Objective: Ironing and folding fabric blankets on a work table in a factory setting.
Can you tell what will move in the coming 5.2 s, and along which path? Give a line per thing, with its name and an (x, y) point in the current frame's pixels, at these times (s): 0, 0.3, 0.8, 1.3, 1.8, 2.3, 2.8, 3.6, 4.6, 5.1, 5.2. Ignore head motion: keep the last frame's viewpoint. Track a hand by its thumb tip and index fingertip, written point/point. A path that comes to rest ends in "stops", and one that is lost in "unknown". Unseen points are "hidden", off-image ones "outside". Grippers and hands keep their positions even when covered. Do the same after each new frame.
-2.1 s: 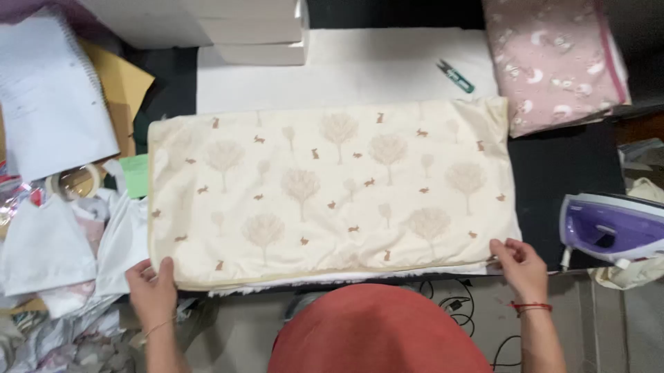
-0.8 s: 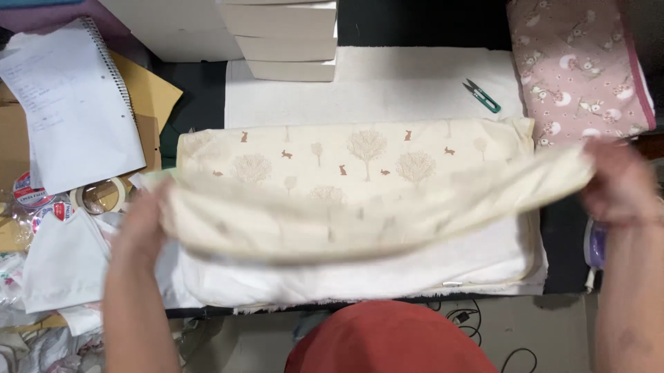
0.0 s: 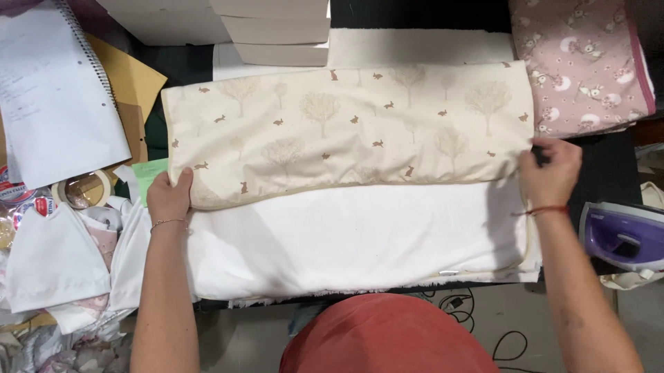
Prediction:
cream blanket with tree and rabbit print: (355, 181) (353, 180) (359, 174) (352, 176) (352, 176) (352, 176) (360, 179) (368, 156) (348, 189) (346, 212) (355, 186)
left hand: (189, 170)/(183, 184) (179, 110)/(193, 109) (323, 207)/(300, 180) (286, 254)/(288, 256) (309, 269)/(309, 256) (302, 263)/(308, 255) (190, 133)/(170, 119) (132, 87)/(106, 57) (183, 274)/(178, 287) unknown
right hand: (518, 155)/(525, 145) (408, 194)/(402, 183) (401, 167)/(410, 155) (403, 273)/(414, 284) (392, 258)/(392, 257) (397, 182)/(397, 181) (511, 204)/(518, 197) (602, 60)/(590, 71) (524, 247)/(530, 259) (610, 240)/(599, 231) (605, 193)/(586, 177)

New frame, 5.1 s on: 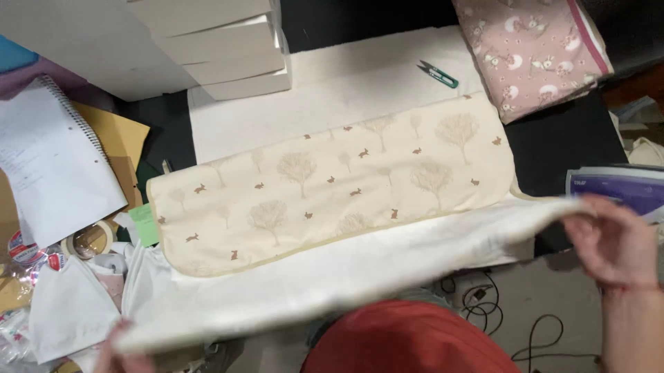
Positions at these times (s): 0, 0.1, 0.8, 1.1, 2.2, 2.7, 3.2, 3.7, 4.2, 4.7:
cream blanket with tree and rabbit print: (337, 223) (333, 197) (332, 197) (343, 234) (344, 226) (340, 226) (341, 228) (345, 230) (337, 188) (330, 184)
right hand: (589, 208)/(577, 201) (573, 163)/(553, 150) (557, 201)/(553, 206) (510, 199)/(512, 203) (497, 146)/(503, 152) (425, 162)/(444, 134) (493, 256)/(492, 233) (533, 256)/(549, 245) (481, 117)/(481, 116) (335, 168)/(330, 147)

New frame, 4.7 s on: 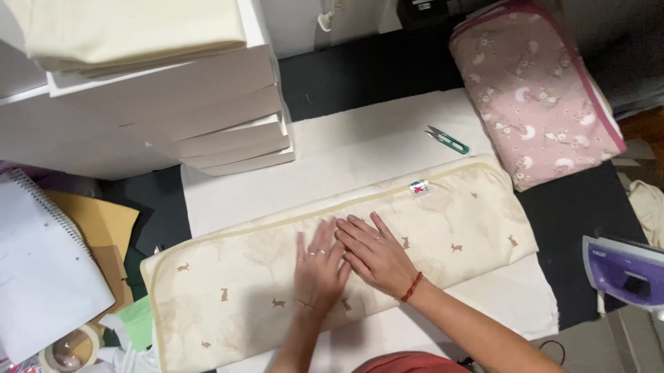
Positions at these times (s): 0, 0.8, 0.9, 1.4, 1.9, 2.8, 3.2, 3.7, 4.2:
cream blanket with tree and rabbit print: (342, 264) (341, 266) (342, 263) (338, 264) (350, 263) (393, 218) (364, 301) (342, 325) (342, 317)
left hand: (345, 256)/(339, 230) (196, 243)/(200, 232) (249, 233)/(252, 227) (262, 240)/(253, 227) (153, 307)/(131, 302) (154, 291)/(140, 277) outside (319, 328)/(307, 304) outside
right hand: (348, 252)/(342, 229) (437, 169)/(440, 164) (395, 182)/(397, 176) (439, 143)/(438, 134) (490, 189)/(500, 175) (607, 132)/(616, 107) (557, 260)/(544, 260) (352, 311)/(345, 284) (493, 224)/(500, 204)

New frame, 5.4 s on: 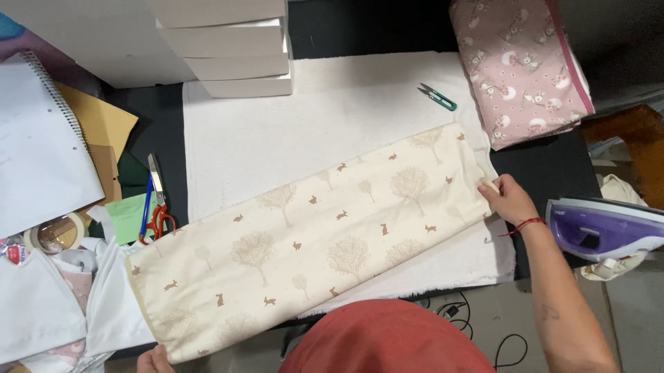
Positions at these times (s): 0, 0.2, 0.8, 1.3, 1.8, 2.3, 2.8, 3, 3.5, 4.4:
cream blanket with tree and rabbit print: (316, 238) (317, 243) (320, 232) (316, 232) (316, 231) (320, 235) (315, 228) (308, 231) (309, 238) (338, 220)
purple and white iron: (604, 230) (604, 230) (604, 230) (604, 230) (604, 230) (604, 230) (604, 230) (604, 230) (604, 230) (262, 280)
left hand: (156, 347)/(160, 354) (130, 327)/(147, 351) (131, 257)/(123, 274) (133, 255)/(131, 272) (137, 253)/(133, 270) (135, 254)/(132, 270) (246, 248)/(224, 228) (220, 270)/(179, 255) (172, 343)/(150, 344) (169, 341)/(180, 346)
right hand: (483, 186)/(498, 194) (493, 161)/(485, 176) (461, 140)/(452, 139) (459, 132)/(451, 136) (450, 121)/(443, 135) (459, 124)/(461, 133) (388, 175)/(384, 156) (424, 184)/(441, 151) (570, 259)/(614, 269) (252, 302)/(244, 270)

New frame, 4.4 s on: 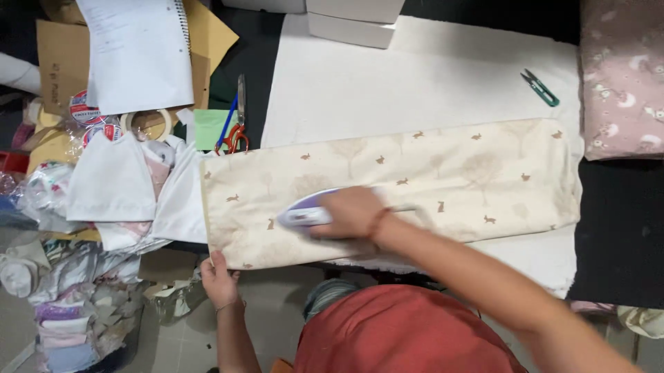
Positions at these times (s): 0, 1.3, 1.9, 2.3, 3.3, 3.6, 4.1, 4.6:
cream blanket with tree and rabbit print: (389, 194) (362, 202) (371, 201) (402, 196) (468, 180) (465, 183) (436, 189) (449, 190)
purple and white iron: (327, 214) (394, 198) (551, 187) outside outside stops
left hand: (214, 254)/(221, 262) (212, 259)/(215, 266) (239, 252)/(246, 263) (290, 232)/(262, 216) (421, 187)/(424, 182) (371, 167)/(347, 138) (378, 146)/(373, 147) (385, 133)/(376, 136)
right hand: (309, 234)/(305, 205) (374, 194)/(379, 176) (550, 163)/(560, 176) outside (461, 223)/(467, 204) (408, 204)/(425, 171) (520, 205)/(555, 202) (525, 199)/(560, 207)

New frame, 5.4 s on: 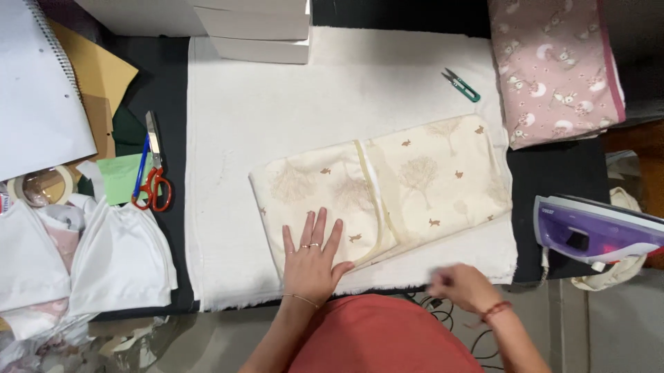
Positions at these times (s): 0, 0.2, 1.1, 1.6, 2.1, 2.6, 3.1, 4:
cream blanket with tree and rabbit print: (379, 197) (379, 197) (316, 218) (311, 213) (314, 211) (311, 212) (314, 216) (327, 211)
left hand: (354, 263)/(339, 221) (359, 217)/(347, 184) (317, 317)/(325, 311) (281, 195)/(252, 186) (244, 169)/(260, 169) (259, 204)/(270, 202) (269, 223)/(272, 225) (257, 175)/(259, 182)
right hand: (426, 288)/(442, 295) (469, 238)/(473, 235) (319, 281)/(313, 275) (335, 271)/(323, 263) (342, 260)/(334, 245) (351, 257)/(343, 251) (358, 165)/(358, 156) (366, 138)/(364, 141)

